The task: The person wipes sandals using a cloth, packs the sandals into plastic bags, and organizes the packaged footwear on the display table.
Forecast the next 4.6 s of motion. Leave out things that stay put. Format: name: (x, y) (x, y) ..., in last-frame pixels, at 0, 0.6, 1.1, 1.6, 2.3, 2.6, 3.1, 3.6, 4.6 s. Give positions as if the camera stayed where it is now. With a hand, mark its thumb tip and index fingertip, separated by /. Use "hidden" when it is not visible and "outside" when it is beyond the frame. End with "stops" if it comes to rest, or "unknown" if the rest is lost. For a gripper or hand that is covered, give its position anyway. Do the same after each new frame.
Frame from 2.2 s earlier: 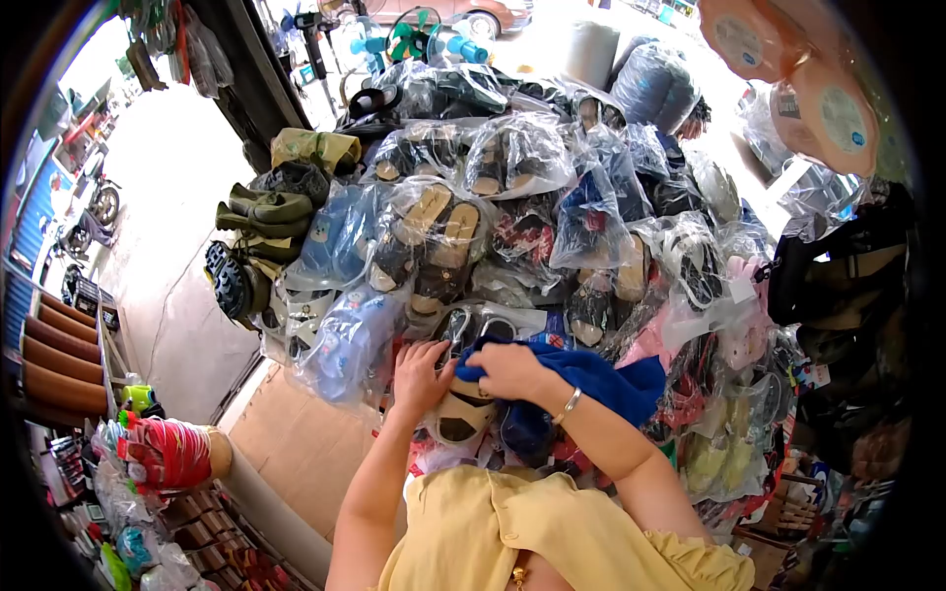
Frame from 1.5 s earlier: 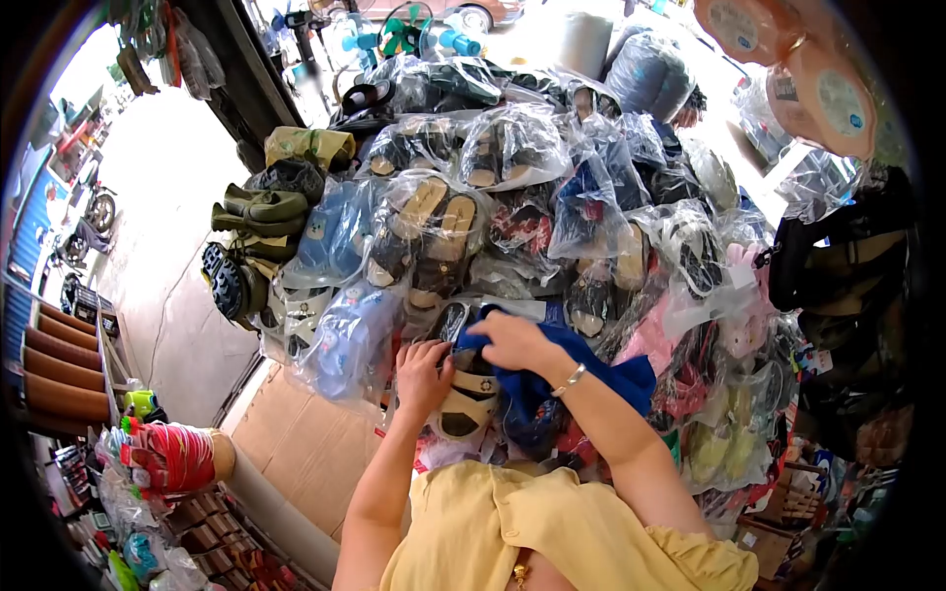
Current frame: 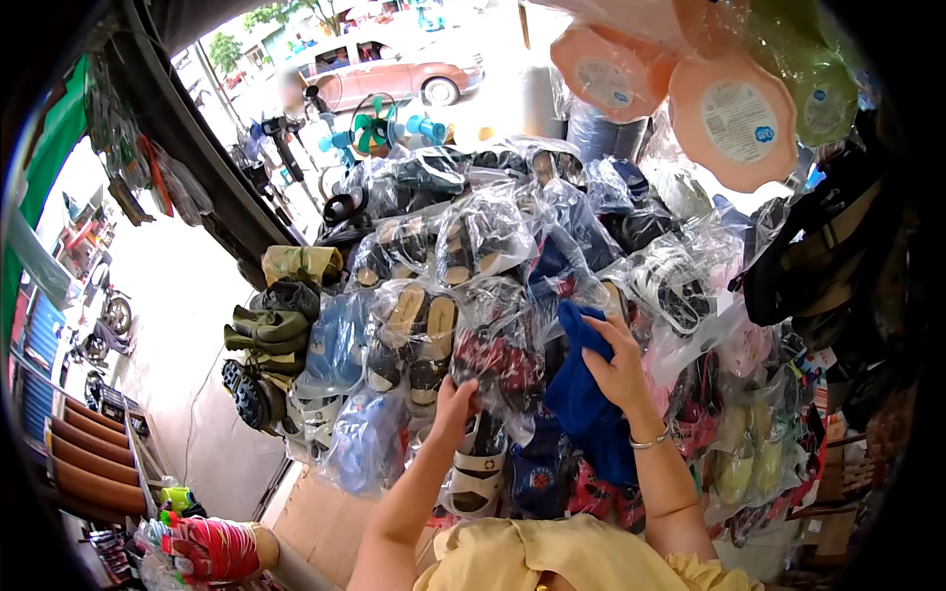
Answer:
blue cloth: (587, 392) (563, 399) (557, 377) (557, 390) (511, 394) (514, 396) (570, 405) (567, 413) (576, 409)
bagged red and black patterned sandals: (498, 355) (486, 388) (482, 386) (485, 391) (477, 390) (470, 391) (483, 386) (484, 386) (482, 376)
left hand: (472, 380)/(468, 377) (476, 438)/(471, 432) (480, 428)/(470, 426) stops
right hand: (585, 354)/(581, 320) (480, 405)/(466, 391) (513, 362)/(501, 344) (519, 383)/(507, 362) (493, 401)/(474, 384) (499, 396)/(483, 378) (537, 421)/(526, 404) (546, 422)/(537, 403) (531, 441)/(517, 424)

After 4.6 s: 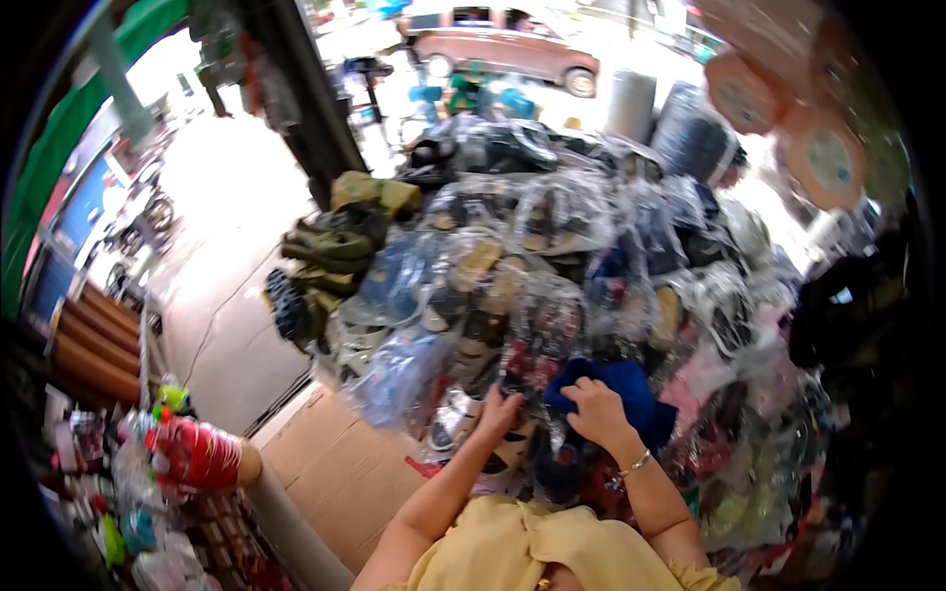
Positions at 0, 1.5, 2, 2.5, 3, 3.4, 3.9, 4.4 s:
blue cloth: (621, 393) (646, 389) (627, 404) (639, 403) (705, 434) (685, 473) (692, 487) (708, 492)
bagged red and black patterned sandals: (540, 340) (552, 294) stops
left hand: (519, 392)/(512, 386) (533, 316)/(532, 311) (543, 340)/(530, 302) (579, 352)/(566, 304) (568, 464)/(587, 422) (571, 465)/(579, 436) (604, 522)/(632, 475) (600, 515)/(626, 475)
right hand: (572, 414)/(563, 394) (636, 350)/(641, 327) (572, 416)/(567, 393) (601, 404)/(607, 376) (723, 431)/(732, 396) (629, 479)/(635, 458) (643, 509)/(647, 492) (672, 507)/(687, 485)

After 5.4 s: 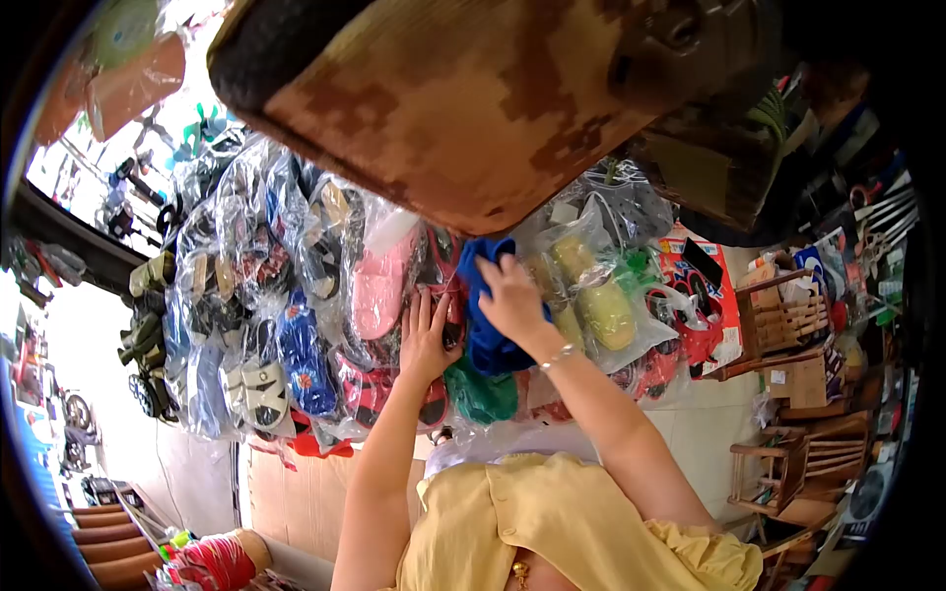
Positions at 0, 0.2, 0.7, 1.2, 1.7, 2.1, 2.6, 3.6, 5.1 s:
blue cloth: (492, 307) (491, 329) (512, 347) (595, 395) (565, 383) (655, 397) (717, 436) (616, 375) (592, 372)
bagged yellow slippers: (588, 291) (588, 291) (588, 291) (581, 302) (550, 303) (556, 309) (493, 254) (551, 316) (533, 346)
bagged pink-strapped black sandals: (443, 281) (443, 281) (443, 281) (443, 281) (443, 281) (443, 281) (443, 281) (443, 281) (547, 291)
left hand: (456, 345)/(443, 293) (454, 348)/(442, 294) (461, 322)/(451, 287) (550, 287)/(549, 287) (519, 307)/(523, 299) (520, 284)/(521, 290) (462, 225)/(471, 217) (530, 309)/(528, 285) (567, 275)/(567, 268)
right hand: (484, 292)/(480, 261) (484, 323)/(477, 297) (527, 361)/(517, 334) (612, 437)/(606, 394) (565, 371)/(566, 344) (685, 393)/(687, 367) (739, 449)/(746, 405) (613, 359)/(617, 335) (590, 335)/(599, 318)

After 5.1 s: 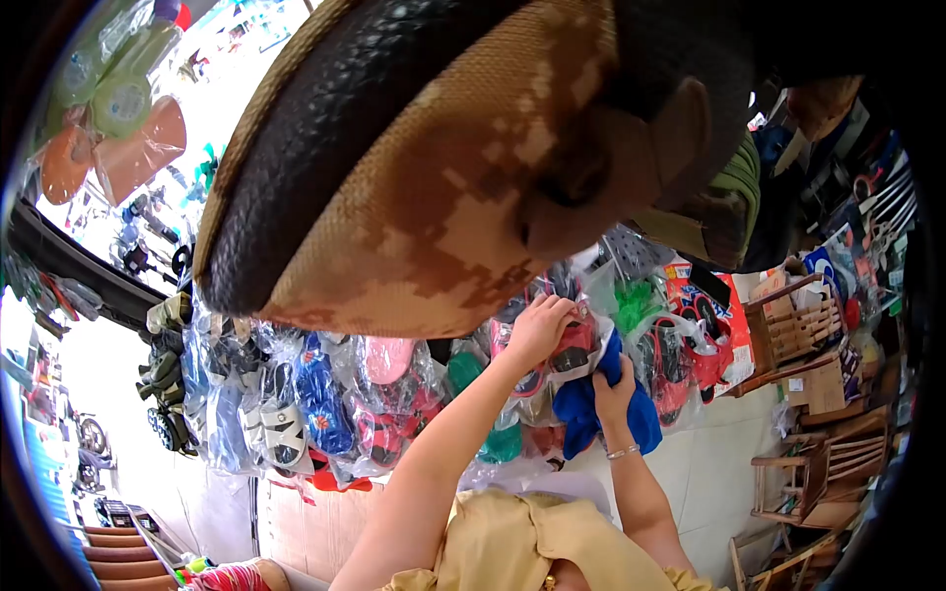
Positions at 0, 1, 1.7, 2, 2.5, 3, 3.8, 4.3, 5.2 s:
blue cloth: (599, 406) (594, 406) (592, 407) (597, 407) (585, 381) stops
bagged pink-strapped black sandals: (550, 332) hidden (548, 296) stops
bagged pink slides: (389, 355) hidden (478, 303) (473, 316) stops
black sandal: hidden hidden (409, 336) (409, 336) (418, 337) (354, 328) (335, 339) (306, 325) hidden
left hand: (569, 315)/(569, 308) (422, 340)/(410, 315) (506, 333)/(468, 307) (466, 344)/(434, 316) (427, 353)/(406, 320) (351, 349)/(344, 331) (346, 344)/(327, 337) (322, 303)/(320, 287) (394, 269)/(372, 233)
right hand: (596, 371)/(604, 353) (597, 382)/(607, 367) (595, 382)/(604, 365) (604, 379)/(614, 363) (552, 360)/(555, 335) (557, 360)/(561, 335) stops

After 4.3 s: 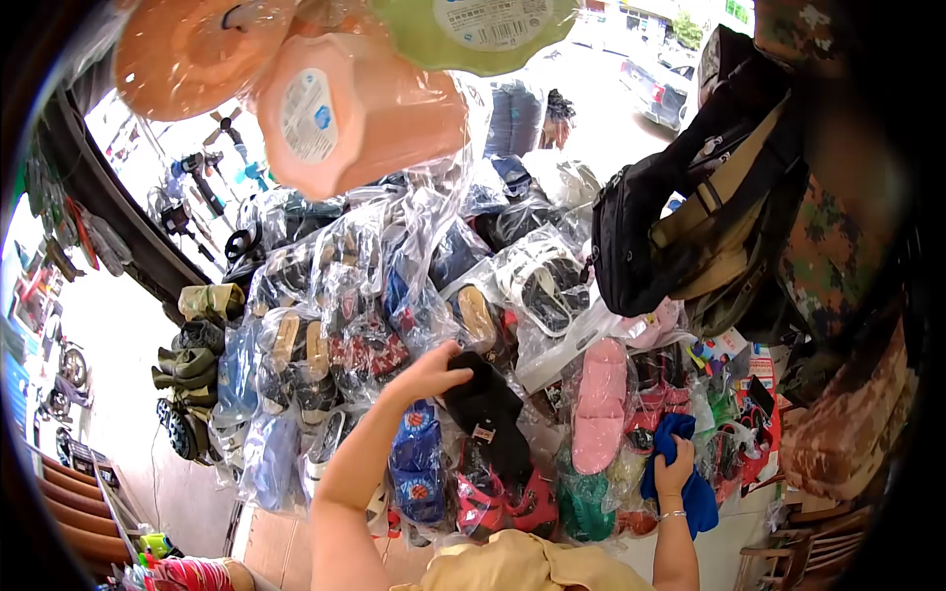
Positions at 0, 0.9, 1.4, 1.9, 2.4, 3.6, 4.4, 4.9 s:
blue cloth: (680, 470) (682, 474) (687, 483) (692, 493) (694, 492) (686, 479) stops
bagged white and black sandals: (544, 288) (549, 289) (545, 269) (538, 403) (540, 429) (547, 377) (535, 401) (535, 401)
bagged red and black slides: (503, 499) (503, 499) (503, 499) (503, 499) (503, 499) (503, 499) (503, 499) (459, 498)
left hand: (467, 374)/(459, 352) (542, 352)/(525, 307) (531, 219)/(512, 224) (564, 364)/(550, 355) (542, 422)/(515, 390) (553, 435)/(545, 383) (492, 501)/(487, 493) (410, 472)/(411, 475)

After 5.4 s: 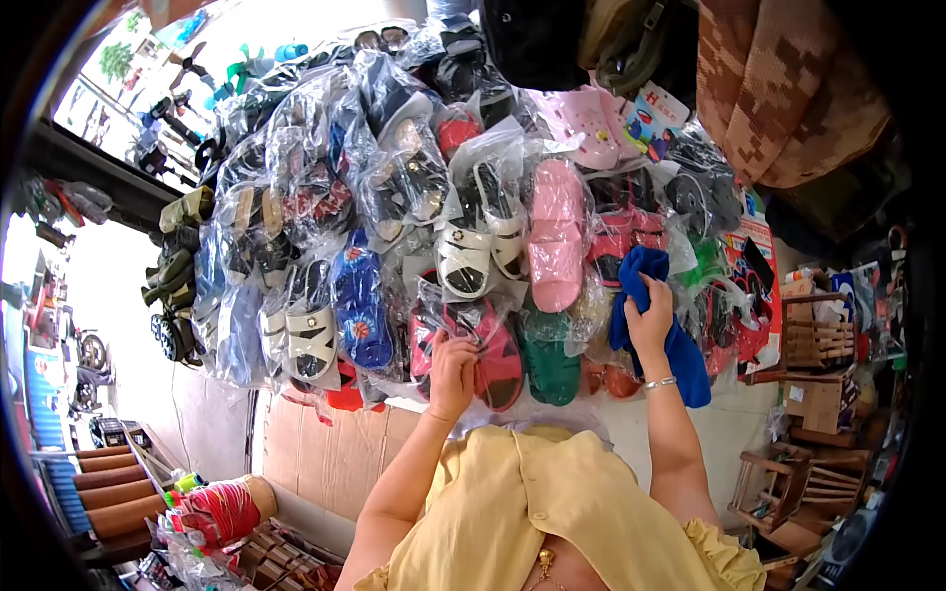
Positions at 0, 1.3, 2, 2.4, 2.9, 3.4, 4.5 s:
blue cloth: (659, 325) (569, 311) (572, 301) (569, 300) (563, 298) (566, 301) (552, 298)
bagged blue cartoon slides: (361, 303) (361, 303) (357, 295) (373, 311) (390, 306) stops
bagged cream and black sandals: (299, 328) (299, 328) (299, 328) (299, 328) (299, 328) (295, 320) (333, 297)
left hand: (471, 355)/(473, 358) (477, 353)/(436, 308) (374, 320)/(362, 308) (389, 320)/(361, 302) (395, 316)/(374, 281) (311, 336)/(284, 312) (300, 367)/(283, 371)
right hand: (631, 297)/(641, 275) (491, 318)/(476, 300) (493, 294)/(482, 272) (497, 293)/(488, 268) (497, 296)/(486, 272) (499, 289)/(490, 265) (500, 285)/(492, 263)

